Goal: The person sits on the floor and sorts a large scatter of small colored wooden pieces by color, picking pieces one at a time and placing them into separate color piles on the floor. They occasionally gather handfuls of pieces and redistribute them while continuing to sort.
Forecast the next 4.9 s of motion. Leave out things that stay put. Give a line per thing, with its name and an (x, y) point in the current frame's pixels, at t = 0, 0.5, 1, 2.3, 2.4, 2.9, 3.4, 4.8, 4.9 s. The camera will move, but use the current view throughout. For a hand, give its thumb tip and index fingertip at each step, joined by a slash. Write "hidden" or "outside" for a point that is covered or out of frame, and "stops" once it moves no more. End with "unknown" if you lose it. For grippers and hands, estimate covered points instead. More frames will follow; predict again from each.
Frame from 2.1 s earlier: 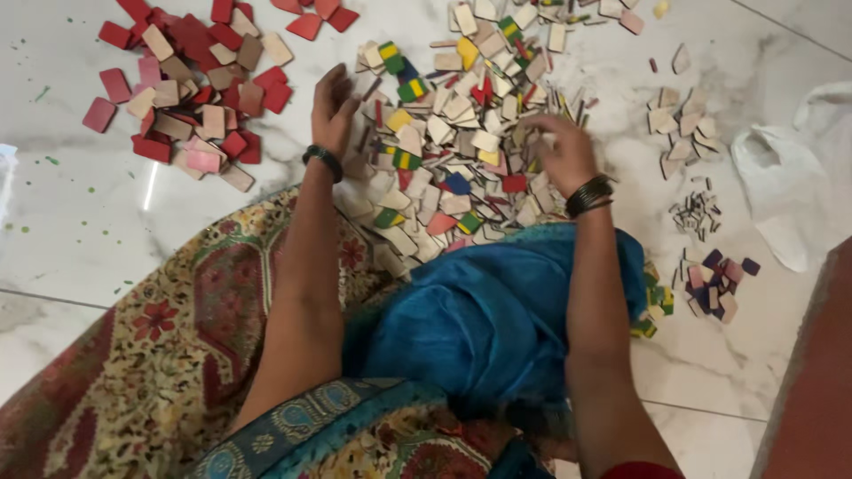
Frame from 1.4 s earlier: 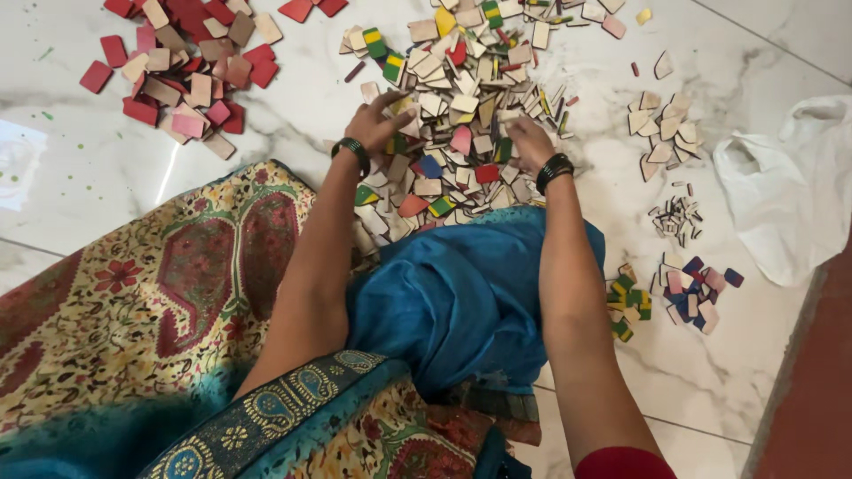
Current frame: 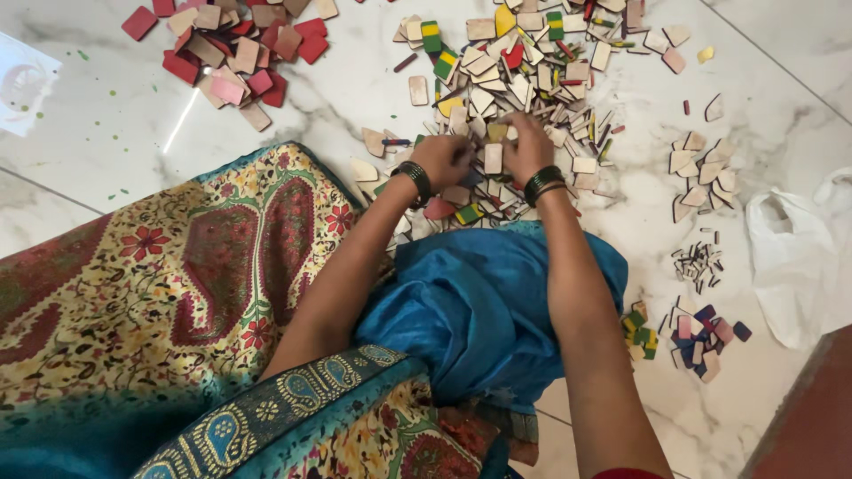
heap of mixed wooden pieces: (495, 120) (499, 116) (499, 116) (499, 116) (499, 116) (499, 116) (499, 116) (474, 143) (477, 143)
tan rectangular wooden tile: hidden (453, 128) (442, 128) (434, 112) (446, 142) (440, 142) (470, 130) hidden hidden
pale rectangular wooden tile: (494, 158) (503, 122) (426, 152) (427, 137) hidden hidden hidden hidden hidden
left hand: (474, 153)/(469, 151) (438, 89)/(471, 101) (410, 82)/(459, 96) (411, 82)/(448, 91) (438, 88)/(467, 100) (374, 66)/(440, 69) (352, 91)/(353, 94) (369, 123)/(369, 113) (387, 135)/(385, 127)
right hand: (505, 138)/(503, 120) (505, 135)/(514, 104) (484, 155)/(496, 139) (460, 153)/(452, 125) (456, 158)/(448, 126) (460, 162)/(457, 114) (484, 101)/(465, 94) (558, 191)/(571, 201) (535, 174)/(547, 186)

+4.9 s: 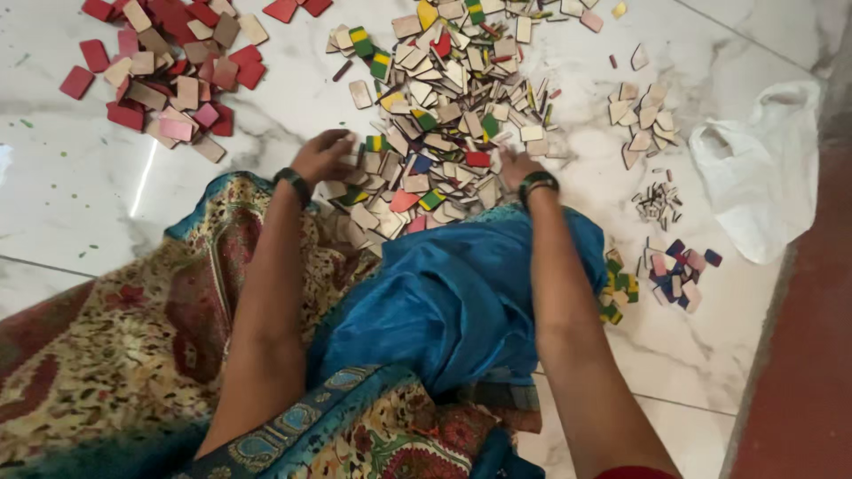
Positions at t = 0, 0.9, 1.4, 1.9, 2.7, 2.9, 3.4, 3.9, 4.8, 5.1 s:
heap of mixed wooden pieces: (442, 126) (442, 116) (435, 117) (441, 100) (431, 109) (433, 106) (426, 118) (425, 121) (412, 105) (407, 101)
green and yellow diamond tile: (353, 197) (351, 189) (350, 183) (341, 166) (334, 152) (290, 117) stops
left hand: (356, 134)/(353, 129) (388, 90)/(417, 83) (371, 77)/(411, 76) (436, 128)/(436, 121) (415, 232)/(414, 205) (397, 194)/(400, 167) (405, 276)/(402, 268) (412, 286)/(415, 280) (281, 157)/(259, 143) (309, 200)/(270, 155)
right hand: (504, 145)/(519, 155) (503, 83)/(462, 84) (532, 78)/(492, 77) (490, 136)/(501, 137) (503, 122)/(480, 134) (488, 151)/(485, 144) (425, 260)/(455, 254) (421, 261)/(426, 262) (349, 287)/(358, 292) (347, 285)/(360, 284)

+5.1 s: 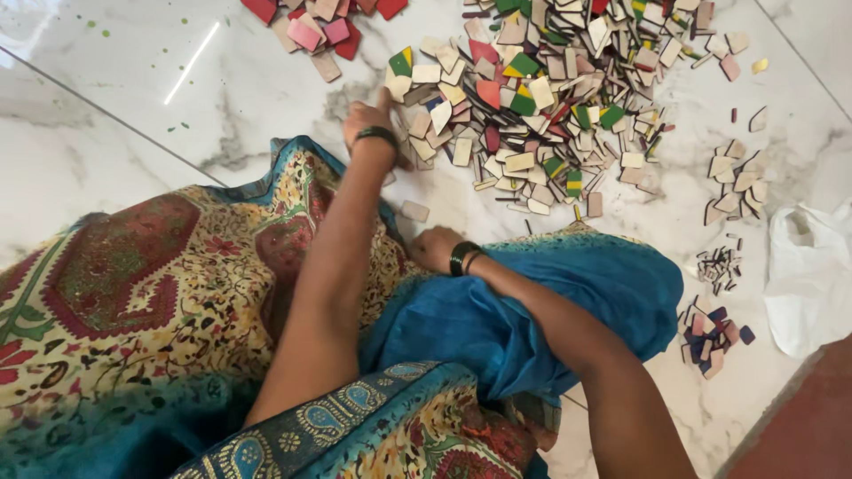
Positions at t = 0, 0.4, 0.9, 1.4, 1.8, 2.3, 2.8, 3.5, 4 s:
heap of mixed wooden pieces: (539, 93) (546, 96) (555, 94) (557, 87) (560, 75) stops
green tile with yellow stripe: hidden hidden hidden (472, 146) (510, 111) (507, 109) (504, 107) (527, 100) hidden
cream wooden tile: hidden hidden hidden (446, 105) (456, 84) (449, 91) (466, 106) (437, 94) hidden
left hand: (406, 158)/(383, 101) (423, 140)/(423, 116) (433, 159)/(427, 86) (440, 118)/(437, 93) (451, 104)/(442, 80) (433, 75)/(423, 70) (452, 98)/(463, 91) (426, 68)/(423, 78) (443, 97)/(437, 77)
right hand: (410, 252)/(420, 255) (448, 176)/(448, 148) (456, 172)/(457, 160) (471, 143)/(469, 131) (515, 110)/(507, 94) (473, 134)/(481, 114) (533, 89)/(517, 80) (554, 103)/(556, 71) (501, 99)/(498, 92)

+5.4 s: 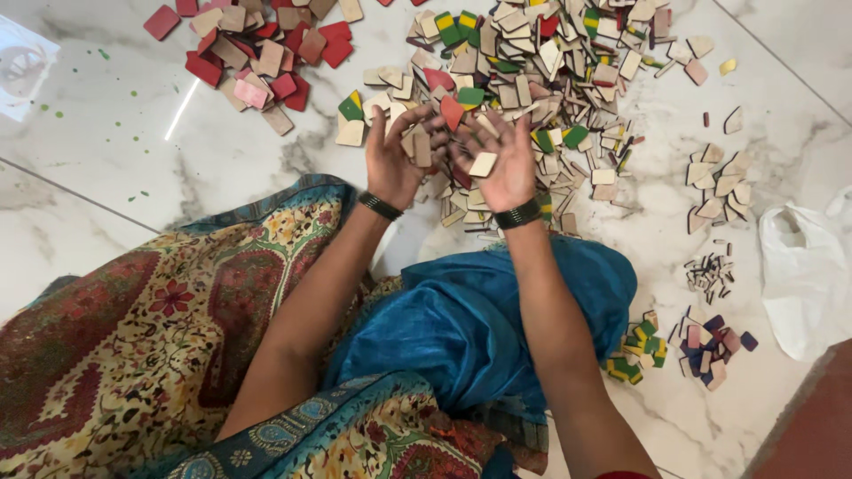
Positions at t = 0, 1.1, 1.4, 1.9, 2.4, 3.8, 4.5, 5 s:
green and yellow diamond tile: (351, 106) (351, 106) (363, 100) (360, 134) hidden hidden hidden hidden
dark blue wooden tile: hidden hidden hidden hidden hidden (470, 146) (556, 115) (468, 126)
cream rectangular wooden tile: hidden hidden hidden hidden hidden (451, 154) (558, 145) (477, 153)
cream rectangular wooden tile: hidden hidden hidden hidden hidden (441, 129) (406, 108) (487, 130)
left hand: (374, 107)/(430, 109) (355, 103)/(352, 77) (378, 123)/(364, 84) (364, 130)/(368, 98) (375, 116)/(373, 70) (427, 123)/(441, 116) (392, 92)/(403, 99) (416, 96)/(419, 90)
right hand: (524, 118)/(487, 114) outside outside (416, 191)/(413, 179) (399, 217)/(391, 179) (503, 112)/(453, 117) (584, 104)/(558, 95) (522, 108)/(471, 102)

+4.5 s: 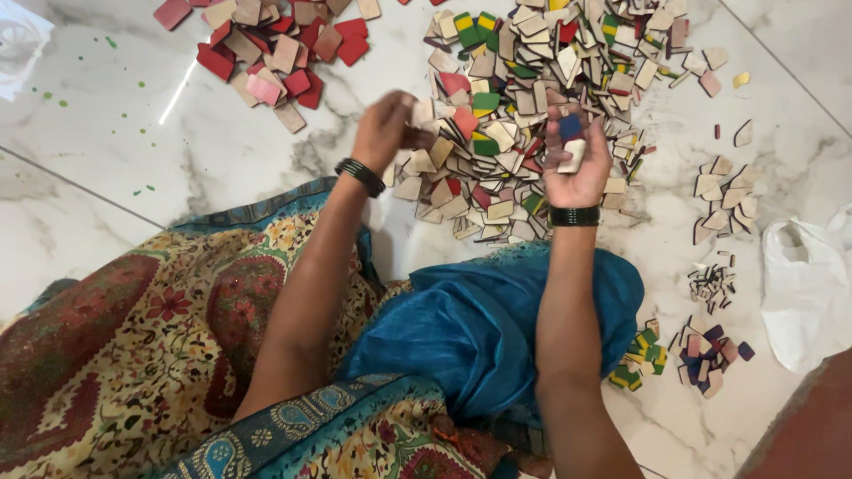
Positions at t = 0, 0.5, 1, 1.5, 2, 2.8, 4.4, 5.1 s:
dark blue wooden tile: (571, 126) (483, 134) (509, 129) (548, 137) hidden hidden (539, 140) (539, 140)
cream rectangular wooden tile: (572, 157) (492, 163) (522, 158) hidden hidden (528, 159) hidden hidden
cream rectangular wooden tile: (422, 114) (504, 140) (529, 135) hidden hidden (540, 135) hidden hidden
left hand: (409, 98)/(419, 104) (435, 104)/(438, 98) (411, 144)/(411, 127) (392, 104)/(402, 114) (434, 140)/(434, 130) (465, 115)/(500, 123) (381, 124)/(394, 92) (417, 146)/(428, 119)
right hand: (601, 118)/(575, 107) (541, 120)/(489, 112) (573, 111)/(521, 108) (567, 122)/(546, 126) (576, 134)/(563, 172) (623, 129)/(554, 96) unknown

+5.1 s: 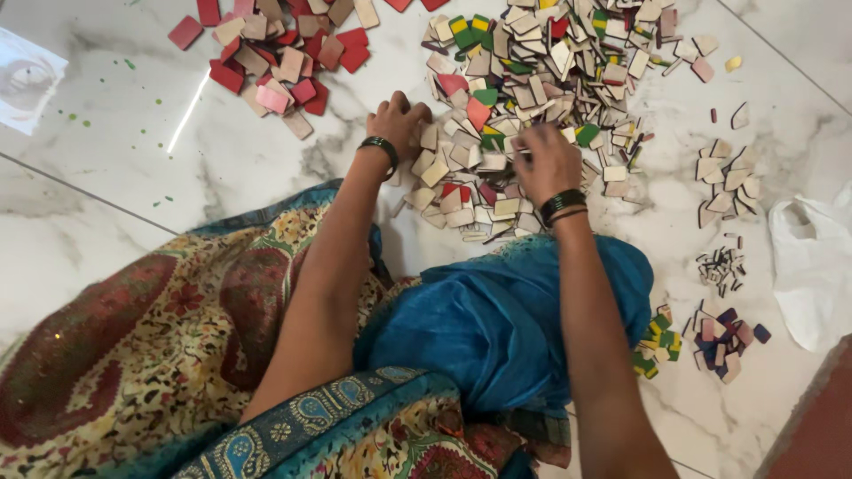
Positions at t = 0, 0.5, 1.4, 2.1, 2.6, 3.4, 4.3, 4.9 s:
beige rectangular wooden tile: hidden hidden hidden (522, 139) (522, 139) hidden (508, 136) (518, 121)
left hand: (420, 146)/(429, 119) (433, 126)/(429, 110) (434, 123)/(444, 121) (441, 150)/(432, 128) (422, 140)/(435, 126) (432, 162)/(440, 130) (410, 136)/(427, 113) (421, 148)/(435, 118)
right hand: (517, 150)/(521, 143) (479, 151)/(469, 139) (473, 133)/(480, 111) (546, 108)/(572, 102) (538, 111)/(549, 105) (505, 145)/(502, 131) (526, 135)/(510, 122) (529, 123)/(519, 104)

